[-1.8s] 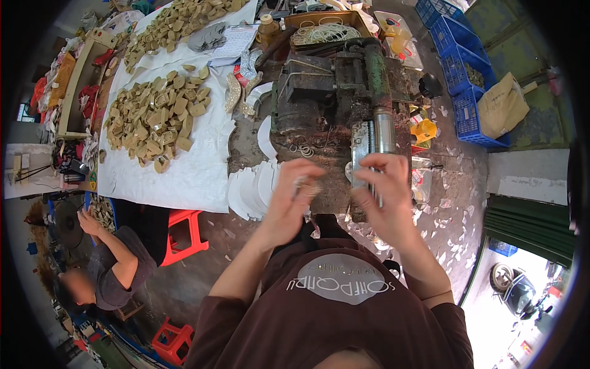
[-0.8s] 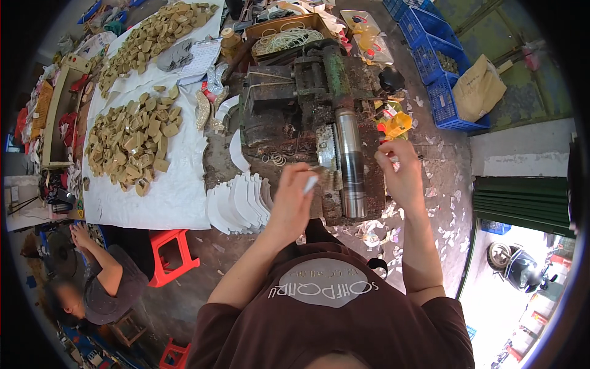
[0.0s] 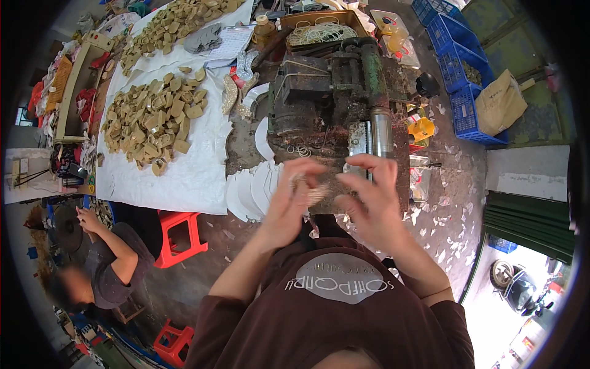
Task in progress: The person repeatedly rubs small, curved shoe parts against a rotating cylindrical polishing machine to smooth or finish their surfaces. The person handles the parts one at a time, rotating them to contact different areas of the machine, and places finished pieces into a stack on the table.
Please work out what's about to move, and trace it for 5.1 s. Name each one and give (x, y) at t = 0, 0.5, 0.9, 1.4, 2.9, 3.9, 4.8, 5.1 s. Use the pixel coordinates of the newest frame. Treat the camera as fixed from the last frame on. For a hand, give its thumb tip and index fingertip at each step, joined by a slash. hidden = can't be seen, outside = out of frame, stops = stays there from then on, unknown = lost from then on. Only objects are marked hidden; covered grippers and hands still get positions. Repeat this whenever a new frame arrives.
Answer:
small bunch of curved glitter shoe pieces: (309, 191) (326, 171) (358, 184) (244, 197) (337, 182) (261, 184) hidden hidden
curved gold glitter shoe piece: (317, 195) (372, 165) (395, 179) hidden hidden hidden hidden hidden
curved gold glitter shoe piece: hidden hidden hidden hidden hidden hidden (354, 179) (228, 194)
left hand: (304, 185)/(315, 171) (336, 164)/(336, 162) (355, 185)/(360, 176) (236, 204)/(242, 194) (339, 186)/(344, 174) (271, 196)/(281, 184) (333, 173)/(328, 165) (231, 194)/(229, 190)
right hand: (346, 191)/(349, 177) (384, 178)/(389, 173) (402, 166)/(404, 161) (408, 154)/(411, 146) (418, 169)/(418, 167) (378, 177)/(382, 166) (403, 166)/(404, 155) (406, 157)/(408, 146)

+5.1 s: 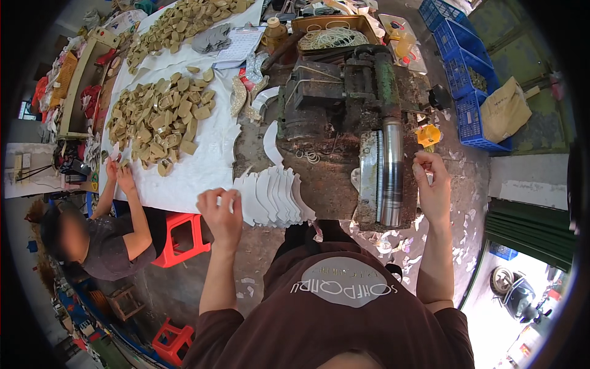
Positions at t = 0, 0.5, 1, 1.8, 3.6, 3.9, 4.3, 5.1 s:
thick stack of curved glitter shoe pieces: (271, 144) (271, 144) (278, 146) (242, 144) (326, 187) (290, 197) (304, 195) (343, 193)
curved gold glitter piece with white backing: (230, 137) (230, 137) (230, 137) (234, 140) (270, 198) hidden hidden hidden
left hand: (239, 198)/(238, 194) (249, 167)/(245, 161) (277, 148)/(269, 145) (244, 152)/(237, 144) (251, 165)/(287, 153) (266, 187)/(305, 162) (318, 211)/(326, 171) (365, 209)/(355, 167)
right hand: (415, 167)/(417, 156) (416, 166)/(417, 157) (424, 178)/(426, 172) (407, 172)/(409, 167) (344, 213)/(349, 182) (310, 231)/(312, 204) (328, 205)/(331, 189) (356, 204)/(363, 185)

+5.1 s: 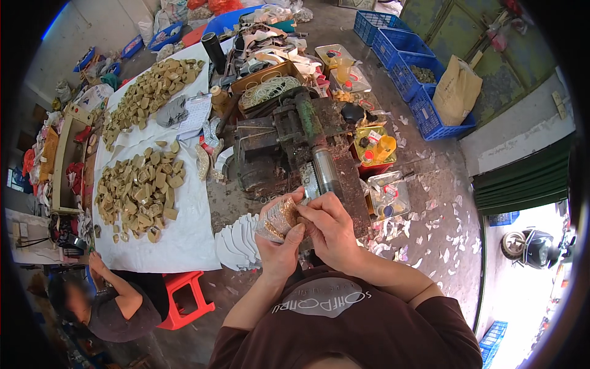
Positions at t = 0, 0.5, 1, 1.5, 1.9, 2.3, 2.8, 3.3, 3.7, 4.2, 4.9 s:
thick stack of curved glitter shoe pieces: (278, 219) (291, 220) (285, 214) (286, 214) (284, 215) (272, 213) (258, 212) (304, 220) (235, 260) (269, 227) (282, 216)
curved gold glitter shoe piece: hidden hidden hidden (301, 208) (299, 209) (296, 207) (358, 175) (313, 193) (221, 244) hidden hidden
left hand: (303, 227)/(288, 196) (316, 225)/(298, 198) (307, 222)/(290, 195) (295, 219)/(291, 198) (301, 224)/(294, 200) (286, 219)/(281, 196) (274, 219)/(270, 200) (299, 232)/(298, 208) (229, 269)/(233, 253) (290, 237)/(281, 204) (306, 225)/(289, 194)
right hand: (301, 226)/(298, 208) (311, 216)/(315, 209) (311, 213)/(314, 204) (312, 224)/(311, 218) (311, 224)/(313, 222) (311, 225)/(313, 220) (371, 178)/(368, 168) (356, 182)/(355, 170) (357, 180)/(358, 164) (289, 229)/(289, 218) (306, 217)/(308, 210)

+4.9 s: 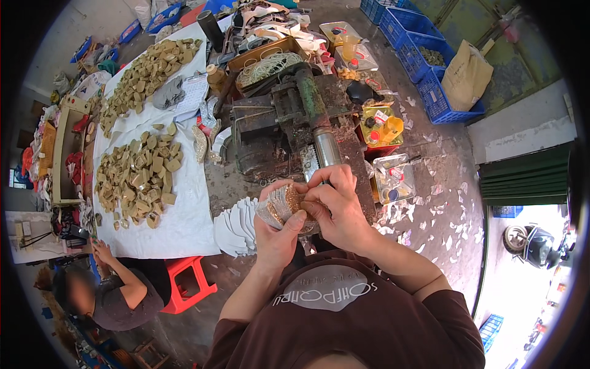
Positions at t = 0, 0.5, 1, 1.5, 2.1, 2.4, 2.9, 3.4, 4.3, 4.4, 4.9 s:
thick stack of curved glitter shoe pieces: (279, 206) (278, 204) (315, 212) (219, 230) (263, 223) (264, 207) (289, 201) (273, 200) (220, 223) (224, 235) (257, 219)
curved gold glitter shoe piece: (294, 198) (306, 205) (352, 189) hidden hidden hidden hidden hidden hidden hidden hidden
curved gold glitter shoe piece: hidden hidden hidden hidden (278, 219) (302, 194) (310, 198) (302, 193) (239, 202) hidden hidden
left hand: (305, 216)/(287, 181) (302, 206)/(283, 178) (315, 222)/(317, 190) (225, 238)/(221, 219) (283, 233)/(274, 197) (289, 208)/(274, 185) (312, 210)/(302, 176) (296, 202)/(278, 177) (225, 232)/(223, 211) (221, 246)/(224, 227) (279, 232)/(268, 198)
right hand: (306, 206)/(308, 199) (321, 197)/(326, 193) (358, 179)/(356, 176) (364, 166)/(367, 156) (289, 222)/(286, 209) (322, 199)/(324, 193) (323, 199)/(327, 195) (327, 191)/(327, 188) (364, 163)/(367, 144) (363, 162)/(366, 142) (294, 218)/(297, 206)

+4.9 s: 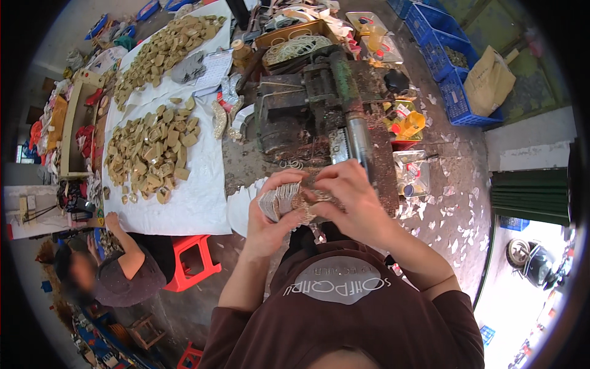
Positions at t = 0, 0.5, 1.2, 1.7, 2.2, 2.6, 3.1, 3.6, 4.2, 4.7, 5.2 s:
thick stack of curved glitter shoe pieces: (281, 200) (278, 187) (326, 194) (257, 224) (289, 199) (280, 181) (321, 194) (262, 222) (302, 188) (341, 197) (259, 220)
curved gold glitter shoe piece: (311, 196) (399, 153) (339, 165) (240, 205) hidden hidden hidden hidden hidden hidden hidden
curved gold glitter shoe piece: hidden hidden hidden hidden (304, 196) (380, 158) (342, 186) (243, 203) hidden hidden hidden
curved gold glitter shoe piece: hidden hidden hidden hidden hidden hidden hidden hidden (319, 186) (381, 181) (241, 201)
left hand: (303, 216)/(294, 179) (293, 195)/(285, 163) (324, 206)/(328, 179) (250, 237)/(258, 217) (308, 213)/(304, 172) (307, 189)/(295, 162) (318, 205)/(320, 180) (258, 234)/(265, 216) (321, 192)/(308, 162) (341, 207)/(344, 177) (253, 228)/(260, 212)
right hand: (320, 202)/(325, 190) (411, 157)/(409, 152) (392, 160)/(392, 152) (395, 160)/(397, 150) (319, 205)/(321, 195) (388, 164)/(389, 158) (387, 159)/(389, 150) (385, 160)/(388, 150) (336, 191)/(342, 187) (383, 169)/(383, 165) (386, 156)/(390, 148)

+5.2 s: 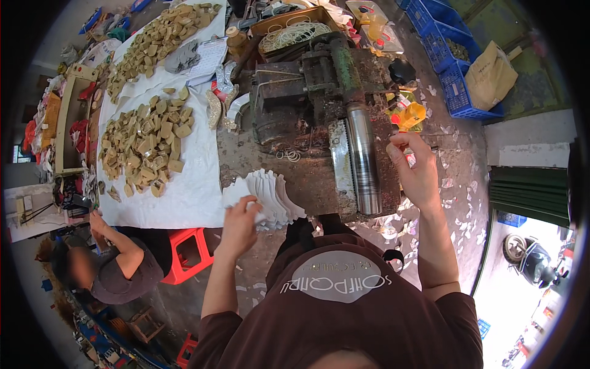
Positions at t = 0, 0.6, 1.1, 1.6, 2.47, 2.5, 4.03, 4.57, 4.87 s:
thick stack of curved glitter shoe pieces: (255, 213) (296, 189) (340, 195) (244, 195) (282, 173) (278, 171) (309, 186) (354, 192) (287, 181)
curved gold glitter shoe piece: hidden (318, 184) (386, 169) hidden hidden hidden hidden hidden hidden
curved gold glitter shoe piece: hidden hidden hidden hidden (354, 164) (370, 153) hidden hidden hidden
curved gold glitter shoe piece: hidden hidden hidden hidden hidden hidden (332, 177) (392, 174) (318, 175)
left hand: (250, 221)/(257, 205) (320, 198)/(316, 161) (336, 201)/(341, 170) (249, 206)/(250, 184) (310, 179)/(297, 154) (308, 179)/(296, 154) (329, 190)/(320, 155) (349, 204)/(353, 174) (290, 191)/(286, 168)
right hand: (389, 150)/(393, 142) (324, 192)/(331, 186) (394, 161)/(395, 159) (386, 153)/(388, 145) (355, 175)/(359, 171) (372, 166)/(375, 162) (338, 184)/(342, 179) (397, 165)/(395, 161) (395, 154)/(396, 141)

